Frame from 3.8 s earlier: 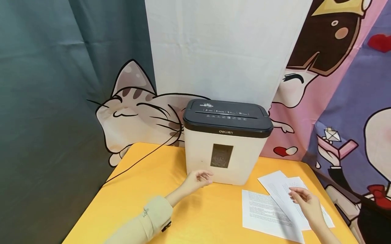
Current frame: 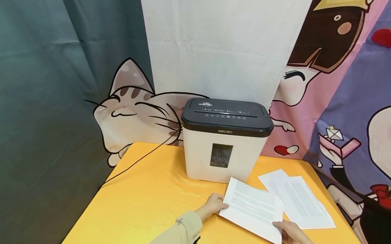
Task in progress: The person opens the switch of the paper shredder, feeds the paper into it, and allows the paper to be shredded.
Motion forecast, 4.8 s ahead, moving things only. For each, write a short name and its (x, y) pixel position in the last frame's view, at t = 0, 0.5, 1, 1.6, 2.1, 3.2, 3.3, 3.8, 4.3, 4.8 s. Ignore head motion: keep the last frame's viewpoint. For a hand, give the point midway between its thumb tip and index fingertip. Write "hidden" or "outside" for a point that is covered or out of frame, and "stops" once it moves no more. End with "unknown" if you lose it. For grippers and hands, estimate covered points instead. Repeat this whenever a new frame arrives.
printed white paper sheet: (253, 209) (243, 208) (232, 204) (222, 202) (221, 190) (220, 176) (220, 175) (221, 168) (224, 159) (226, 149)
left hand: (227, 208) (216, 208) (206, 206) (196, 206) (194, 196) (192, 181) (193, 180) (194, 171) (194, 166) (195, 157)
right hand: (272, 227) (264, 222) (253, 216) (245, 210) (243, 199) (248, 184) (249, 184) (250, 176) (255, 168) (257, 159)

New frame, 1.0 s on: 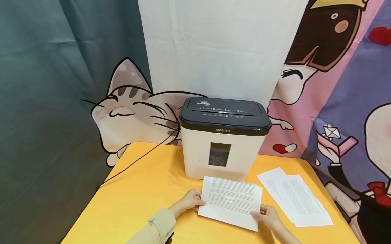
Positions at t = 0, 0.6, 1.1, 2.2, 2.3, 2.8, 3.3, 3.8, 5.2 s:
printed white paper sheet: (231, 203) (221, 201) (219, 188) (218, 174) (218, 174) (219, 167) (223, 158) (224, 148) (228, 109)
left hand: (205, 205) (195, 205) (193, 195) (191, 180) (191, 179) (192, 170) (192, 165) (193, 156) (194, 114)
right hand: (252, 215) (243, 209) (241, 197) (246, 182) (247, 182) (248, 175) (253, 167) (255, 158) (261, 120)

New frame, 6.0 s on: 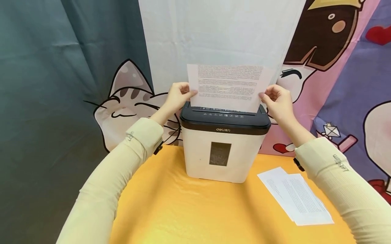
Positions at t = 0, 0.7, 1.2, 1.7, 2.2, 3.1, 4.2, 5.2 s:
printed white paper sheet: (228, 87) (227, 92) (227, 95) (226, 98) (225, 100) (223, 104) hidden hidden
left hand: (197, 90) (199, 94) (200, 96) (199, 99) (198, 100) (196, 101) (199, 102) (195, 111)
right hand: (262, 95) (258, 98) (258, 100) (256, 104) (254, 107) (252, 108) (249, 108) (251, 118)

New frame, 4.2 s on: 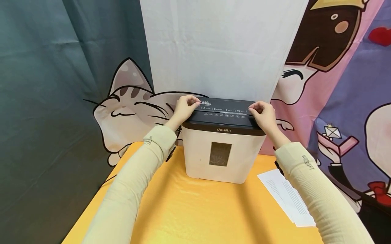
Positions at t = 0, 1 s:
left hand: (199, 102) (196, 111)
right hand: (250, 108) (252, 118)

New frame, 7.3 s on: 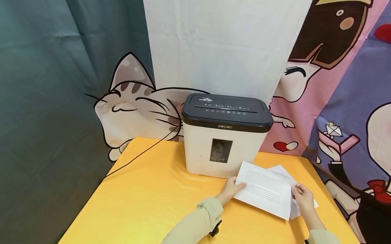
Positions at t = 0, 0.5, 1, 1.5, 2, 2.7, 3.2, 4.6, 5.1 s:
printed white paper sheet: (265, 190) (250, 184) (239, 178) (234, 175) (230, 169) (227, 152) (225, 145) (229, 104) (232, 91)
left hand: (246, 184) (231, 180) (220, 176) (213, 172) (209, 168) (205, 154) (201, 146) (203, 101) (206, 88)
right hand: (293, 186) (277, 182) (258, 182) (252, 177) (249, 169) (251, 153) (250, 146) (257, 103) (258, 91)

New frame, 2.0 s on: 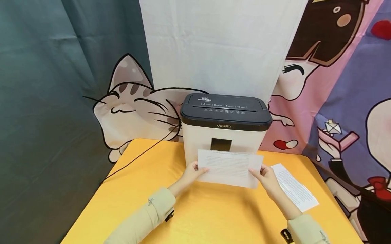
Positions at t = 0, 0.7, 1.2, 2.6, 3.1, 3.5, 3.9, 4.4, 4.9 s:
printed white paper sheet: (229, 169) (226, 152) (224, 145) (227, 103) (230, 90) (228, 90) (228, 90) (227, 93) (226, 97)
left hand: (208, 168) (204, 153) (200, 145) (201, 100) (204, 87) (203, 88) (204, 88) (204, 93) (201, 95)
right hand: (249, 168) (250, 152) (249, 145) (255, 101) (256, 90) (253, 89) (252, 90) (251, 94) (251, 100)

